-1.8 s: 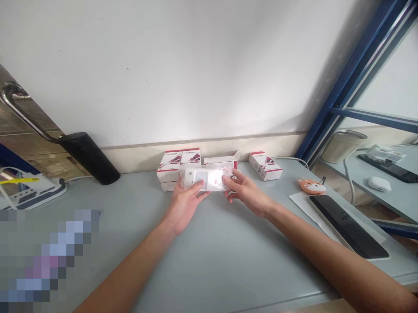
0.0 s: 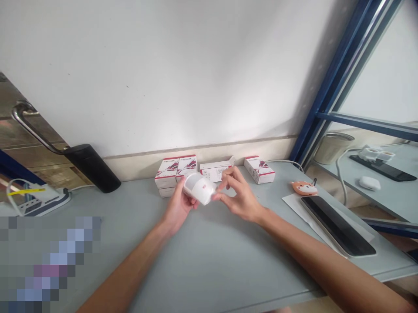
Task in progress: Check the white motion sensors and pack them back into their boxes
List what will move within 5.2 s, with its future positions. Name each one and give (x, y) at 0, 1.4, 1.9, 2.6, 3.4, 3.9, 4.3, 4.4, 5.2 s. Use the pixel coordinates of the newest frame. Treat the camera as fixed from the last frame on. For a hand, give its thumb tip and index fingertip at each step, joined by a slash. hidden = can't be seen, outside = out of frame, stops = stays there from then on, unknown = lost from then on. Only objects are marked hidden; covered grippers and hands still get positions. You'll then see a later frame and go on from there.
red and white detector box: (215, 171) (214, 199) (211, 211) (210, 204) (213, 206) (213, 200) (211, 206) (213, 206) (207, 194)
white mounting bracket: hidden hidden hidden (226, 188) (236, 186) (210, 204) (212, 201) (213, 201) (208, 196)
left hand: (186, 177)/(198, 182) (219, 191)/(207, 171) (212, 206)/(207, 195) (215, 205)/(197, 183) (214, 208)/(210, 192) (222, 213)/(202, 210) (219, 211)/(198, 207) (220, 212)/(202, 203) (210, 201)/(207, 187)
right hand: (210, 200)/(216, 191) (217, 195)/(212, 166) (222, 185)/(214, 189) (216, 192)/(209, 191) (232, 185)/(230, 184) (220, 212)/(207, 218) (212, 207)/(205, 207) (211, 209)/(202, 202) (230, 183)/(225, 177)

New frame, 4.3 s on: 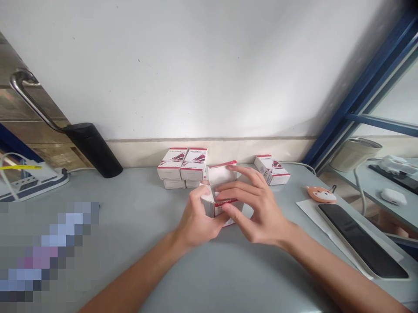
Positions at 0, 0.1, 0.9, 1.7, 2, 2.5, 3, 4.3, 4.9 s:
red and white detector box: (224, 203) (226, 204) (218, 189) (220, 199) (220, 200) (220, 196) (220, 198) (172, 152) (174, 150)
white mounting bracket: (226, 198) (226, 197) (220, 192) (218, 183) hidden hidden hidden hidden hidden
left hand: (231, 210)/(210, 204) (232, 211)/(214, 198) (220, 198)/(221, 181) (225, 198)/(212, 174) (224, 197)/(224, 184) (220, 196)/(221, 180) (220, 198)/(219, 181) unknown
right hand: (226, 204)/(218, 204) (226, 207)/(215, 198) (249, 179)/(245, 172) (234, 188)/(224, 179) (231, 194)/(236, 176) (233, 189)/(231, 184) (234, 189)/(234, 187) (178, 165)/(166, 156) (262, 168)/(266, 155)

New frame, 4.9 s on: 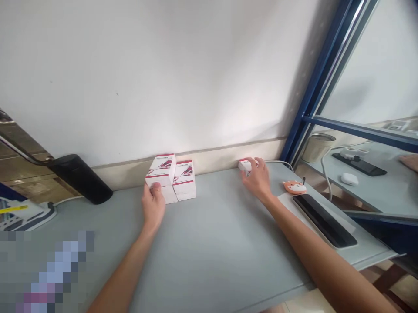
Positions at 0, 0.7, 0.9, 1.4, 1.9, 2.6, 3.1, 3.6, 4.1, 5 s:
red and white detector box: (248, 167) (220, 175) (204, 194) (217, 194) (220, 201) (209, 200) (203, 193) (206, 192) (206, 190) (203, 194)
small white ball joint: hidden hidden hidden hidden hidden (212, 205) (212, 194) (229, 186) stops
left hand: (157, 181)/(157, 179) (211, 209)/(202, 185) (207, 207)/(197, 187) (211, 213)/(217, 206) (212, 212)/(222, 209) (211, 211)/(200, 218) (205, 206)/(208, 198) (206, 203)/(209, 195) (208, 201)/(213, 190) (206, 201)/(207, 188)
right hand: (244, 172)/(246, 159) (229, 173)/(222, 178) (216, 187)/(211, 190) (231, 178)/(230, 193) (220, 185)/(218, 185) (225, 196)/(216, 193) (218, 190)/(216, 192) (232, 184)/(229, 184) (227, 194)/(213, 194) (236, 183)/(234, 186)

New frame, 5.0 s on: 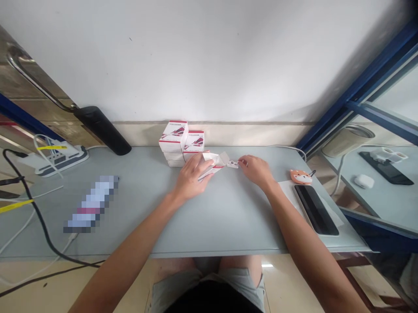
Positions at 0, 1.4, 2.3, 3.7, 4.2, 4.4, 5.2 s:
red and white detector box: (209, 167) (213, 171) (215, 154) (225, 153) stops
white motion sensor: hidden hidden (265, 149) (218, 167) (214, 172) (210, 173) (208, 176)
clear plastic bag: hidden hidden (262, 149) (226, 161) (248, 146) (230, 132) hidden
left hand: (210, 172)/(213, 163) (212, 179)/(222, 177) (213, 164)/(222, 152) (210, 167)/(218, 168) (206, 167)/(215, 167) (205, 168)/(214, 168) (203, 171)/(213, 169)
right hand: (242, 162)/(239, 164) (221, 166)/(222, 168) (283, 139)/(281, 143) (239, 153)/(238, 159) (278, 139)/(281, 141) (254, 131)/(256, 132) (222, 159)/(219, 158)

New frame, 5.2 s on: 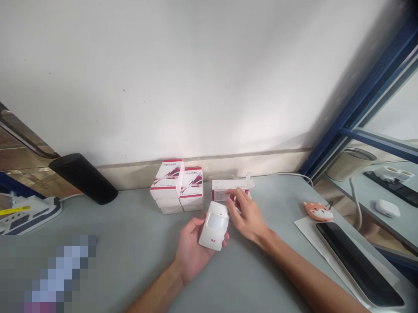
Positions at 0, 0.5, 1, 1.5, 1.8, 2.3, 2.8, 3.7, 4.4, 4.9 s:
white motion sensor: (214, 226) (218, 235) (217, 232) (219, 230) (220, 232) (217, 232) (211, 230) (214, 231) stops
left hand: (207, 219)/(218, 213) (209, 223)/(225, 223) (208, 222)/(225, 221) (210, 220)/(229, 222) (211, 222)/(229, 225) (210, 221)/(227, 226) (205, 219)/(220, 229) (208, 220)/(221, 221) stops
right hand: (229, 201)/(224, 199) (247, 180)/(244, 193) (234, 191)/(240, 206) (233, 202)/(251, 214) (249, 184)/(259, 199) (274, 171)/(282, 187) (290, 166)/(288, 180) (282, 168)/(284, 165) (283, 166)/(285, 166) (284, 164)/(284, 173)

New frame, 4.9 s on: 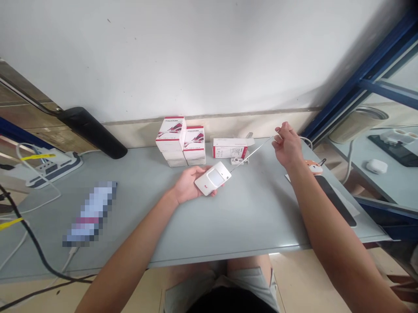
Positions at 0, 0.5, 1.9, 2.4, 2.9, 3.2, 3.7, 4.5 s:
clear plastic bag: hidden hidden hidden hidden hidden (221, 139) (231, 147) (230, 147)
right hand: (284, 119)/(282, 131) (267, 127)/(260, 141) (238, 149)/(232, 147) (234, 151)/(232, 140) (220, 128)/(221, 144) (223, 133)/(220, 136) (240, 152)/(233, 157) (239, 158)/(231, 163)

